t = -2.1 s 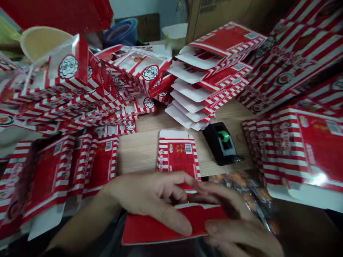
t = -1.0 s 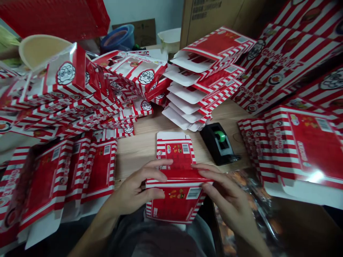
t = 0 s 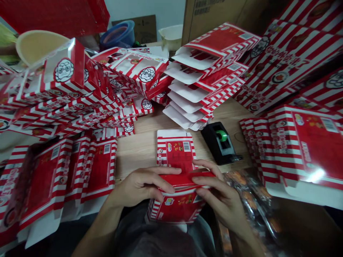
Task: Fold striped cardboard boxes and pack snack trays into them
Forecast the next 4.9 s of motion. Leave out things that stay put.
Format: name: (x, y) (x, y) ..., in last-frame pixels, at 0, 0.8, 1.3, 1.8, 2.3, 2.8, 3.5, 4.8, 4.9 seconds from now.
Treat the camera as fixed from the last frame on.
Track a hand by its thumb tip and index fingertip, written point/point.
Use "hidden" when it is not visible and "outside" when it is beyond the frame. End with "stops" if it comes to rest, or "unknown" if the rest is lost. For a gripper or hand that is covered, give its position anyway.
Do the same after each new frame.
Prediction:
red and white striped cardboard box: (178, 200) (180, 197) (156, 176) (158, 170) (161, 163) (139, 165) (132, 158) stops
red and white striped cardboard box: (176, 155) (176, 155) (176, 155) (176, 155) (176, 155) (179, 170) (188, 183) (196, 184) (191, 183)
left hand: (163, 195)/(173, 191) (163, 177)/(174, 178) (122, 153)/(119, 147) unknown
right hand: (199, 186)/(194, 182) (232, 152)/(231, 155) (234, 162)/(236, 167) (221, 173)/(237, 147) (181, 167)/(190, 140) (185, 156)/(185, 146) (213, 188)/(211, 185) (209, 177)/(206, 169) (207, 175)/(204, 166)

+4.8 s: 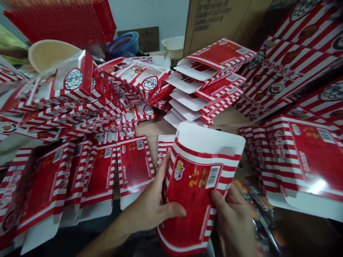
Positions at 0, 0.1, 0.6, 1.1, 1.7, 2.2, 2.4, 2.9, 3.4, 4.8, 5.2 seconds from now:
red and white striped cardboard box: (196, 191) (191, 189) (186, 206) (186, 212) (190, 216) (189, 215) (188, 215) (187, 216) (190, 222) (174, 193) (174, 171)
left hand: (182, 201)/(169, 154) (178, 189)/(164, 153) (166, 174)/(162, 152) (163, 167)/(171, 169) (167, 177)/(168, 170) (168, 177)/(165, 160) (169, 182)/(171, 159) (160, 178)/(168, 172) (173, 195)/(179, 183) (135, 157)/(129, 151) (158, 187)/(167, 192)
right hand: (209, 185)/(206, 175) (206, 183)/(204, 173) (221, 175)/(214, 166) (215, 177)/(211, 177) (197, 171)/(190, 167) (186, 170)/(180, 169) (191, 174)/(181, 175) (212, 193)/(202, 176) (221, 185)/(207, 180) (233, 170)/(232, 175) (239, 190)/(230, 195)

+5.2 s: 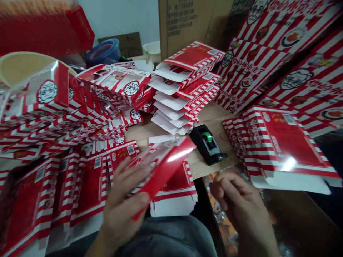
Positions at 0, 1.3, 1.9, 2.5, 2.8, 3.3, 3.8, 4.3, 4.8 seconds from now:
red and white striped cardboard box: (158, 171) hidden (104, 177) stops
red and white striped cardboard box: (176, 182) (170, 173) (178, 195) (166, 204) (169, 203) (185, 184) (179, 197) (178, 203) (177, 208)
right hand: (219, 179)/(214, 185) (180, 165)/(182, 158) (202, 189)/(197, 183) (171, 211)/(166, 182) (177, 212)/(166, 193) (193, 183)/(194, 175) (209, 169)/(203, 158) (204, 165)/(206, 152) (187, 171)/(185, 167)

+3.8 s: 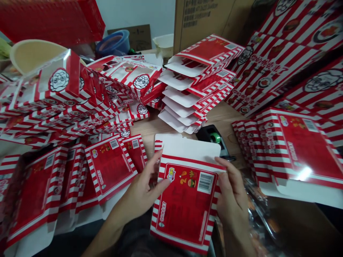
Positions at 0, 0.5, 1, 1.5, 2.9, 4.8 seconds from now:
red and white striped cardboard box: (186, 196) (184, 202) (184, 207) (184, 207) (183, 207) (194, 171)
left hand: (165, 179)/(160, 151) (162, 168)/(170, 160) (164, 169)/(172, 170) (165, 174)/(166, 161) (155, 175)/(164, 172) (184, 204)/(191, 209)
right hand: (220, 171)/(213, 159) (214, 166)/(218, 153) (196, 171)/(194, 166) (187, 166)/(182, 165) (204, 185)/(201, 174) (228, 180)/(261, 143)

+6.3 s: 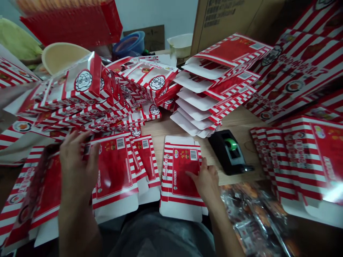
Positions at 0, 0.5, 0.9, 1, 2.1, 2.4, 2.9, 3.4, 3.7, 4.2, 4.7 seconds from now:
red and white striped cardboard box: (181, 176) (205, 200) (181, 197) (183, 198) (194, 216) (194, 216) (193, 221) (194, 225) (194, 226) (195, 223) (196, 227)
left hand: (96, 145)/(90, 129) (180, 170)/(188, 157) (194, 185)/(177, 195) (193, 189)/(178, 202) (173, 179)/(173, 160) (168, 171)/(174, 175) (171, 178)/(178, 182) (176, 185)/(181, 178) (171, 185)/(179, 178) (173, 184)/(177, 177) (170, 187)/(183, 179)
right hand: (189, 169)/(203, 159) (229, 202)/(220, 185) (192, 217)/(188, 185) (188, 219)/(185, 185) (239, 187)/(223, 179) (230, 179)/(231, 157) (216, 187)/(203, 174) (200, 181)/(195, 175) (197, 182)/(195, 178) (198, 179)/(194, 178) (215, 195)/(198, 185)

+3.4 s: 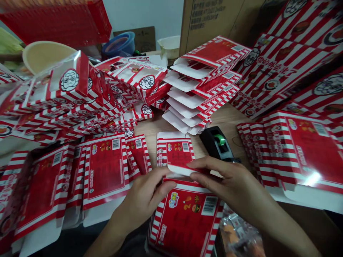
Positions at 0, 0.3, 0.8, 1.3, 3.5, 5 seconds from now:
red and white striped cardboard box: (185, 216) (185, 216) (186, 214) (188, 217) (162, 162) (89, 180)
red and white striped cardboard box: (175, 150) (175, 150) (175, 150) (175, 150) (175, 150) (178, 171)
left hand: (168, 180)/(173, 172) (163, 180)/(171, 173) (165, 179)/(169, 173) (162, 182)/(174, 173) (148, 175)/(154, 179) (80, 150)/(72, 135)
right hand: (190, 174)/(185, 169) (187, 175)/(186, 172) (188, 172)/(185, 172) (203, 185)/(188, 177) (233, 172)/(231, 180) (189, 168)/(192, 160)

